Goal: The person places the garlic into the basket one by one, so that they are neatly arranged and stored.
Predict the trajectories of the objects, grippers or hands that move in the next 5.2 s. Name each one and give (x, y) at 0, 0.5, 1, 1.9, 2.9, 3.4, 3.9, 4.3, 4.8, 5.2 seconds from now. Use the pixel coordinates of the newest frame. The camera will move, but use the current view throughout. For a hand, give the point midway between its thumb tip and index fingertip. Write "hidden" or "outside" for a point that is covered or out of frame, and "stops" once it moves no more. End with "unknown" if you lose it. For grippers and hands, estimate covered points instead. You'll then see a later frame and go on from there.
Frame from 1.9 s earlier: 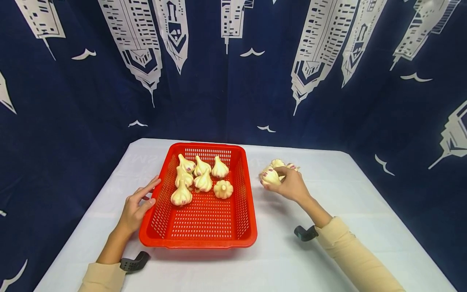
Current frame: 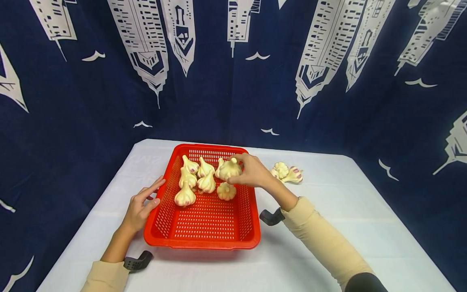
white garlic bulb: (231, 170) (214, 173) (200, 182) (203, 197) stops
right hand: (233, 170) (219, 173) (207, 184) (208, 198) (208, 190) (211, 178) (229, 166) (249, 160) (270, 159) (275, 165)

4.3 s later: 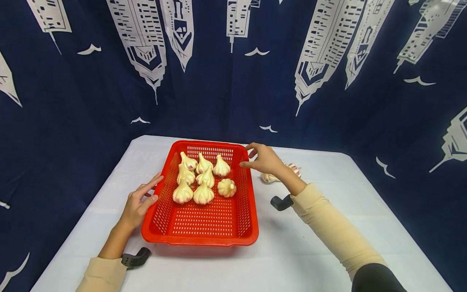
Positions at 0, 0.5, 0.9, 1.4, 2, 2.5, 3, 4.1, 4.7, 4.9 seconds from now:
white garlic bulb: (268, 178) (268, 178) (268, 178) (268, 173) (268, 173) (266, 173) (269, 167) (251, 160) (235, 167) (228, 175)
right hand: (248, 158) (269, 157) (274, 163) (275, 171) (274, 173) (273, 173) (274, 167) (253, 162) (237, 169) (232, 178)

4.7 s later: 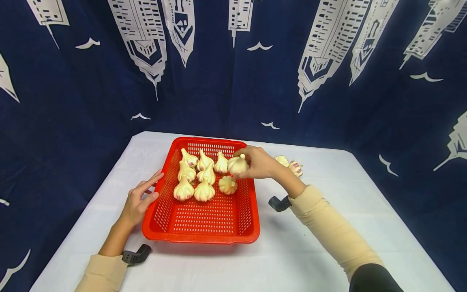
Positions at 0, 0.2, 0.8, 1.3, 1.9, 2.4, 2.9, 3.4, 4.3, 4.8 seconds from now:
white garlic bulb: (237, 165) (230, 174) (223, 200) (221, 194) stops
right hand: (239, 167) (234, 176) (229, 203) (227, 195) (227, 195) (224, 192) (225, 189) (226, 187) (231, 179) (234, 177)

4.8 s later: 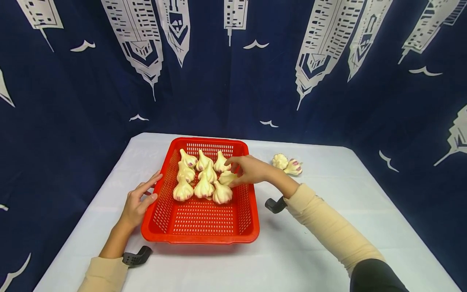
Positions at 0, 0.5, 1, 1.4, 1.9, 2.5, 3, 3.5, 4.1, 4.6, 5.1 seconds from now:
right hand: (233, 176) (242, 171) (250, 168) (259, 163) (277, 158) (295, 155) (301, 159) (301, 163) (299, 167) stops

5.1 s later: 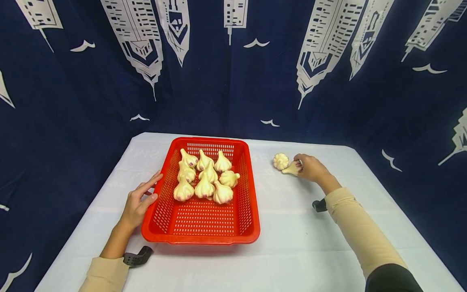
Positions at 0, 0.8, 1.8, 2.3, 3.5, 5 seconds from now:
purple-streaked garlic bulb: (296, 167) (298, 166) (296, 160) (285, 159) (250, 158) (193, 181)
right hand: (302, 167) (302, 167) (299, 159) (288, 159) (256, 160) (200, 182)

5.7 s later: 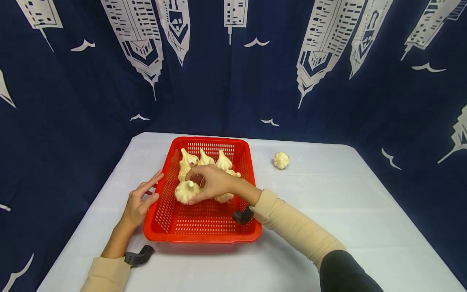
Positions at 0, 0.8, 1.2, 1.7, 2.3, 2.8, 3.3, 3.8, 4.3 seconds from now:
purple-streaked garlic bulb: (188, 191) (188, 202) (189, 206) (191, 209) (192, 211) (195, 212) (194, 216) stops
right hand: (193, 193) (196, 204) (196, 208) (198, 210) (197, 210) (197, 209) (198, 193) (225, 168) (248, 155)

